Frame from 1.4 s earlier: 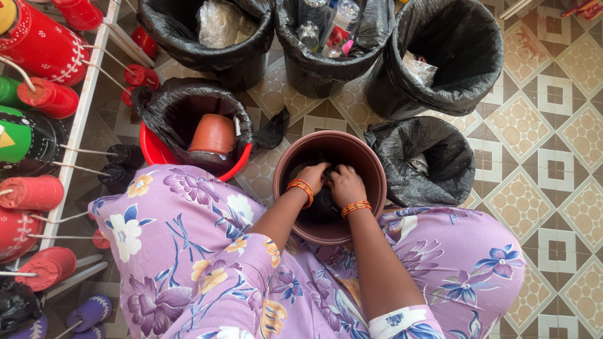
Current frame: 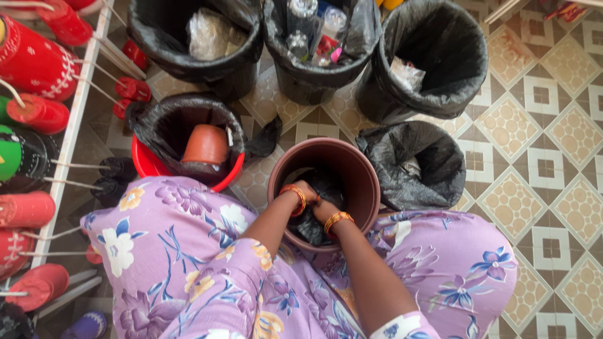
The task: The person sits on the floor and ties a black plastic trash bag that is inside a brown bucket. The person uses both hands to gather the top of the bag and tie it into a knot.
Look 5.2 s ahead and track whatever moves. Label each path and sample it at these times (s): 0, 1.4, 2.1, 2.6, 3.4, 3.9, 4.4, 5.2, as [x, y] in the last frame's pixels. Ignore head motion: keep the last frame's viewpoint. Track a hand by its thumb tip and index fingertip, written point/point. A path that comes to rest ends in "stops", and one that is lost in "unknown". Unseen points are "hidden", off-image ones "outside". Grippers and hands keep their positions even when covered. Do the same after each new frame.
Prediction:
black plastic trash bag: [316, 209] [315, 207] [312, 197] [313, 201] [320, 193] [327, 194] [337, 205] [335, 209]
left hand: [322, 201]/[317, 200] [312, 186]/[315, 188] [305, 181]/[304, 178] [314, 172]/[314, 173] [315, 183]/[319, 176] [300, 195]/[288, 151] [330, 188]/[335, 176] [340, 183]/[342, 182]
right hand: [309, 201]/[308, 200] [323, 197]/[324, 188] [316, 201]/[321, 193] [319, 201]/[316, 189] [327, 183]/[323, 172] [355, 179]/[344, 174] [355, 183]/[348, 170] [445, 139]/[430, 147]

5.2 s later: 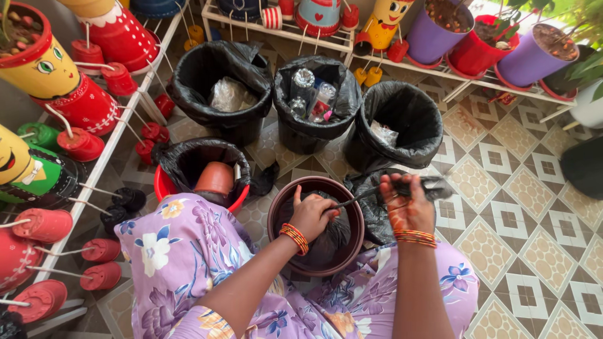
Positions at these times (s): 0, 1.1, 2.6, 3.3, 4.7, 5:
black plastic trash bag: [330, 235] [327, 234] [324, 229] [328, 231] [317, 238] [319, 236]
left hand: [334, 213]/[336, 213] [334, 208]/[332, 202] [325, 199]/[324, 199] stops
right hand: [419, 176]/[407, 182] [348, 199]/[349, 216] [376, 192]/[385, 174] [353, 193]/[337, 185] [330, 213]/[333, 186] [333, 210]/[324, 224]

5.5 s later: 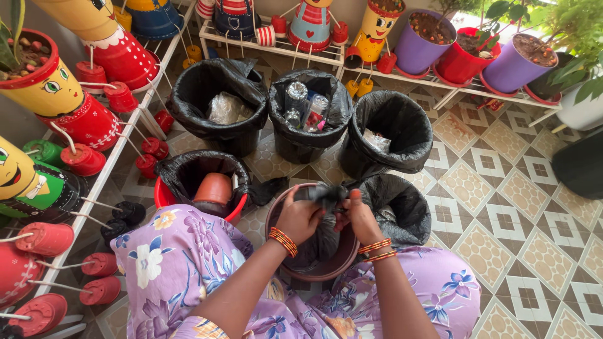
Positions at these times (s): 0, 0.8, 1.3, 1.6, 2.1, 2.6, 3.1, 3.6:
black plastic trash bag: [322, 234] [318, 238] [315, 245] [315, 240] [320, 245] [318, 243] [317, 243] [314, 247]
left hand: [320, 213]/[323, 208] [320, 205]/[319, 203] [321, 202]/[323, 195] [318, 202]/[318, 205] [326, 208]/[326, 212] [322, 209]/[322, 217] [323, 210]/[322, 211] [319, 207]/[316, 204]
right hand: [358, 192]/[336, 213] [384, 187]/[383, 216] [326, 210]/[317, 185] [326, 211]/[330, 217] [348, 192]/[335, 207] [331, 208]/[332, 214] [353, 204]/[360, 203] [328, 218]/[317, 193]

